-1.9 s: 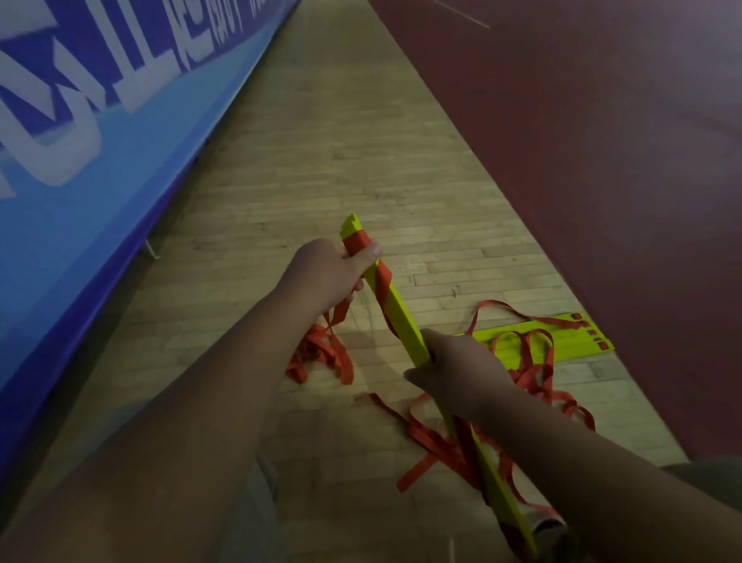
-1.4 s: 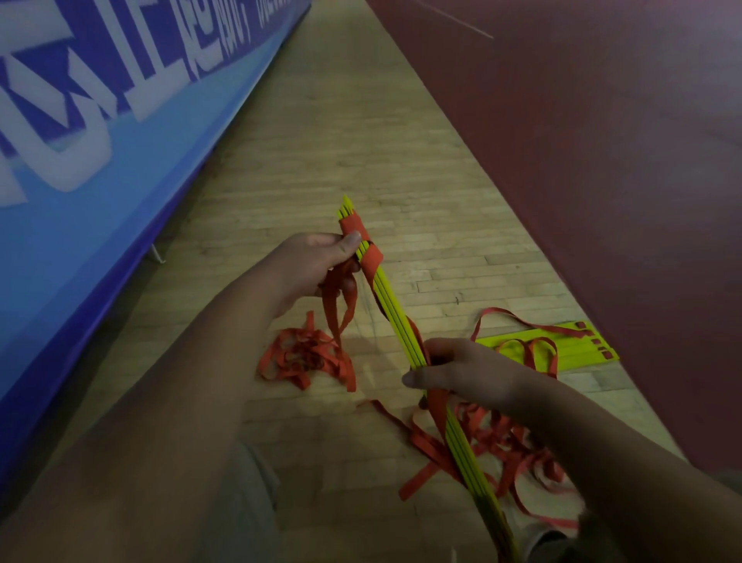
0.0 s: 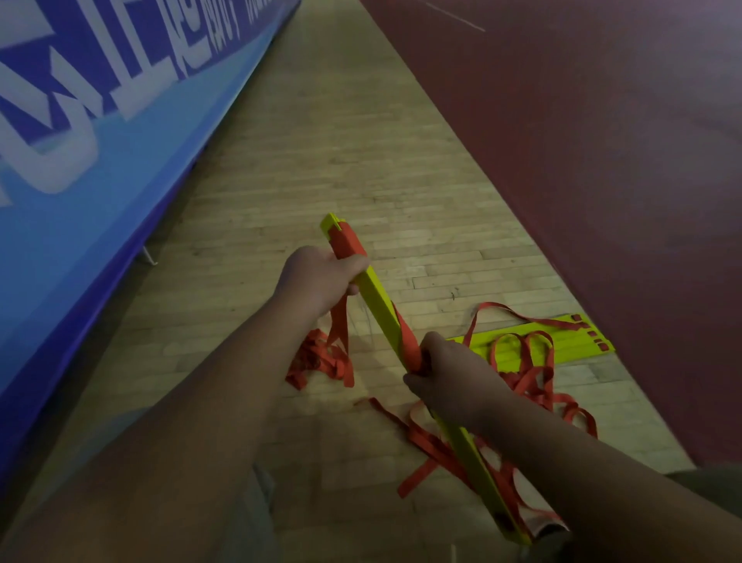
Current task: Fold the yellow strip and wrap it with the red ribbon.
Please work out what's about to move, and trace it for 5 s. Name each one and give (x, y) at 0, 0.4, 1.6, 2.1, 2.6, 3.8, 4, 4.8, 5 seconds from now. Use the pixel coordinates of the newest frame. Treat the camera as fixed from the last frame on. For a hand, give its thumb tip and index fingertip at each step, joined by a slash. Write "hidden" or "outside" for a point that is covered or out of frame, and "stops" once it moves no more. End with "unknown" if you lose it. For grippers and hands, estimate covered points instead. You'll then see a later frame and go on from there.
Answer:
folded yellow strip bundle: (403, 348) (407, 348) (417, 340) (419, 336) (423, 334) (413, 340) (402, 337) (400, 325) (407, 327)
red ribbon: (339, 316) (338, 297) (327, 308) (324, 295) (341, 292) (348, 305) (337, 293) (333, 294) (328, 290)
left hand: (367, 256)/(360, 278) (355, 258)/(356, 267) (342, 279)/(350, 269) (338, 271)/(350, 264) (351, 264)/(355, 256) (377, 237)/(362, 273) (362, 226)/(357, 254) (340, 213)/(344, 232) (345, 218)/(348, 245)
right hand: (406, 376)/(423, 365) (395, 368)/(412, 367) (406, 364)/(425, 359) (412, 360)/(431, 355) (413, 358)/(431, 354) (407, 366)/(399, 331) (399, 349)/(391, 354) (406, 352)/(403, 361) (411, 351)/(413, 361)

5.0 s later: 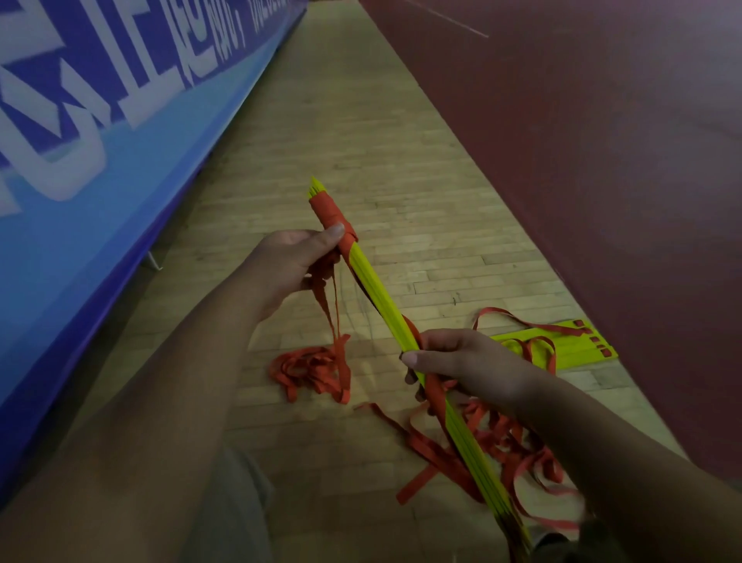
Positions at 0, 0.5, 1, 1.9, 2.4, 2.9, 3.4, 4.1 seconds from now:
folded yellow strip bundle: (402, 333) (404, 336) (405, 328) (405, 346) (399, 345) (401, 342) (410, 332) (418, 328)
red ribbon: (325, 296) (321, 299) (329, 299) (336, 322) (337, 295) (328, 307) (337, 301) (340, 306)
left hand: (341, 225)/(345, 252) (339, 244)/(337, 271) (346, 242)/(345, 263) (366, 256)/(354, 289) (350, 240)/(355, 258) (340, 253)/(349, 272) (346, 255)/(351, 272) (352, 258)/(355, 273)
right hand: (406, 357)/(408, 367) (403, 358)/(426, 368) (404, 355)/(428, 363) (403, 373)/(424, 372) (402, 353)/(397, 365) (402, 357)/(412, 371) (404, 355)/(423, 356) (409, 354)/(432, 349)

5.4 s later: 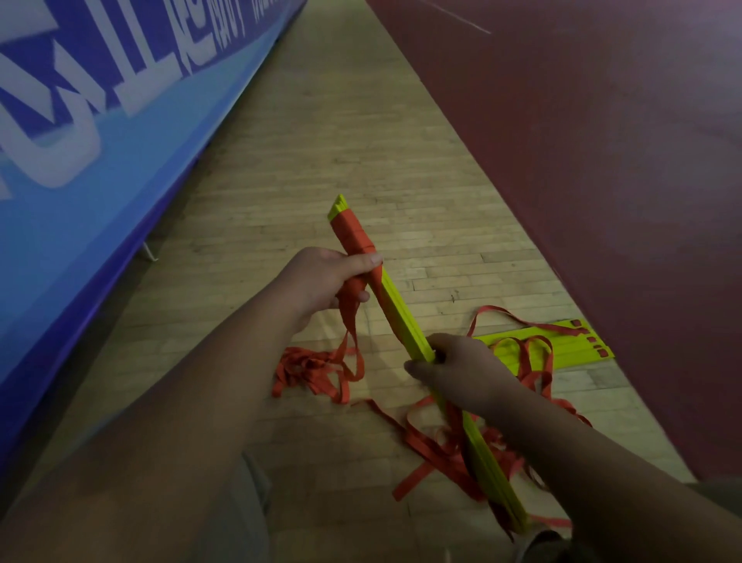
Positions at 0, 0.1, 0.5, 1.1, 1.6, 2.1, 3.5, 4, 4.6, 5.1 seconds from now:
folded yellow strip bundle: (414, 339) (410, 330) (402, 326) (404, 333) (411, 322) (419, 336) (413, 334) (408, 331) (401, 324) (402, 311)
red ribbon: (349, 308) (348, 307) (345, 296) (336, 321) (343, 315) (353, 328) (341, 318) (349, 315) (340, 303) (339, 305)
left hand: (381, 256)/(375, 276) (374, 253)/(373, 269) (352, 242)/(364, 258) (356, 264)/(358, 284) (364, 264)/(365, 289) (386, 269)/(380, 299) (360, 260)/(363, 289) (381, 254)/(377, 279) (358, 240)/(365, 262) (354, 247)/(359, 270)
right hand: (408, 362)/(419, 362) (406, 353)/(417, 360) (404, 354)/(411, 359) (405, 372)/(429, 364) (413, 368)/(433, 366) (420, 371)/(433, 367) (407, 370)/(430, 361) (402, 361)/(421, 369) (408, 351)/(411, 358) (405, 355)/(431, 345)

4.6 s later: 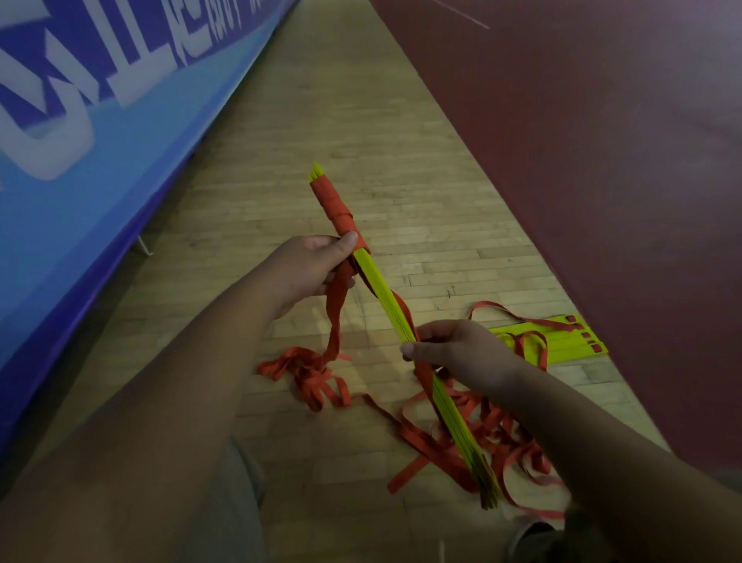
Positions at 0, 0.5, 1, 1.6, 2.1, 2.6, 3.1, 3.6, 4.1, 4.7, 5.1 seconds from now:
red ribbon: (336, 296) (334, 298) (338, 314) (345, 312) (340, 303) (335, 302) (342, 317) (344, 302) (343, 306) (339, 318) (348, 325)
left hand: (354, 233)/(361, 256) (351, 240)/(355, 264) (363, 245)/(363, 283) (375, 245)/(372, 281) (346, 239)/(359, 264) (353, 241)/(359, 271) (382, 246)/(370, 291) (368, 245)/(371, 267) (354, 248)/(362, 273) (365, 258)/(359, 295) (385, 261)/(369, 290)
right hand: (403, 344)/(407, 351) (400, 349)/(427, 338) (405, 350)/(438, 337) (401, 359)/(427, 352) (397, 347)/(391, 348) (402, 344)/(414, 347) (404, 356)/(429, 350) (399, 340)/(400, 349) (397, 349)/(416, 350) (400, 353)/(429, 346) (402, 359)/(429, 348)

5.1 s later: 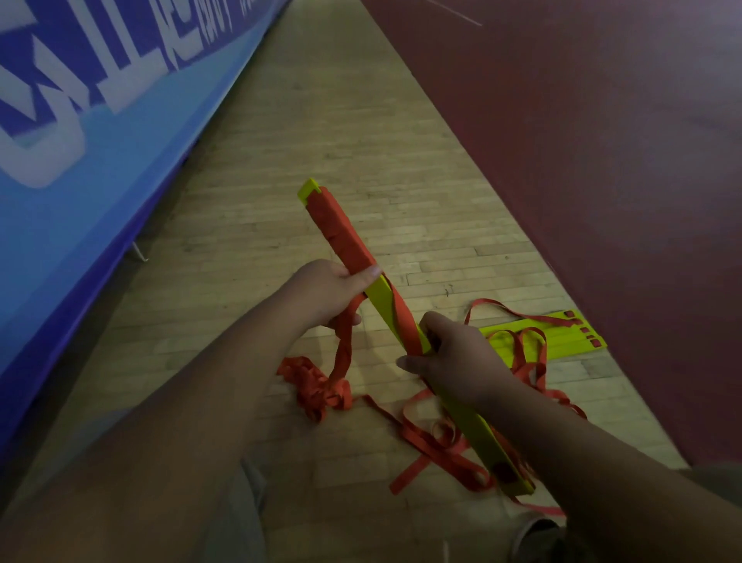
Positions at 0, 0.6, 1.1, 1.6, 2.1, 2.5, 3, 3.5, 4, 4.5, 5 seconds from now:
folded yellow strip bundle: (401, 322) (400, 309) (416, 249) outside outside (381, 104) (367, 263) (375, 289) (367, 289) (367, 288) (371, 282)
red ribbon: (344, 327) (345, 325) (339, 266) (220, 11) outside (241, 144) (305, 280) (331, 302) (334, 291) (322, 305) (324, 304)
left hand: (380, 262)/(366, 291) (373, 276)/(367, 291) (392, 146)/(375, 197) outside outside outside/(294, 31) (324, 210)/(327, 239) (368, 240)/(356, 265) (344, 239)/(352, 247) (338, 251)/(342, 267) (343, 248)/(347, 261)
right hand: (400, 360)/(427, 349) (404, 353)/(431, 345) (403, 282)/(437, 272) (357, 20)/(383, 55) outside (369, 181)/(419, 167) (359, 312)/(397, 299) (372, 327)/(395, 333) (377, 329)/(374, 328) (369, 333)/(386, 324) (371, 333)/(391, 318)

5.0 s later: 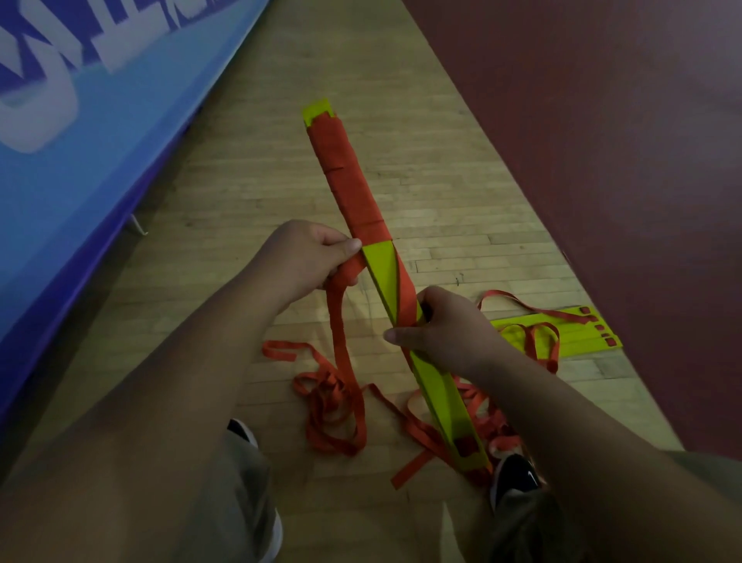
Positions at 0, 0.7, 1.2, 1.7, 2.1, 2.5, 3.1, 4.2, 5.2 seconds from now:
folded yellow strip bundle: (388, 276) (386, 281) (395, 297) (396, 305) (385, 286) (383, 279) (382, 278) (368, 252) (376, 261)
red ribbon: (335, 300) (344, 319) (348, 328) (356, 337) (342, 323) (332, 314) (342, 316) (351, 296) (332, 300)
left hand: (359, 238)/(363, 252) (367, 283)/(367, 284) (373, 279)/(368, 293) (398, 268)/(374, 290) (375, 257)/(360, 265) (367, 257)/(357, 265) (380, 257)/(362, 274) (358, 228)/(367, 237) (352, 230)/(351, 252)
right hand: (386, 334)/(408, 317) (388, 339)/(414, 323) (395, 340)/(417, 331) (394, 353)/(406, 323) (377, 322)/(390, 324) (383, 330)/(396, 329) (382, 329)/(406, 323) (389, 320)/(381, 329) (391, 315)/(406, 319)

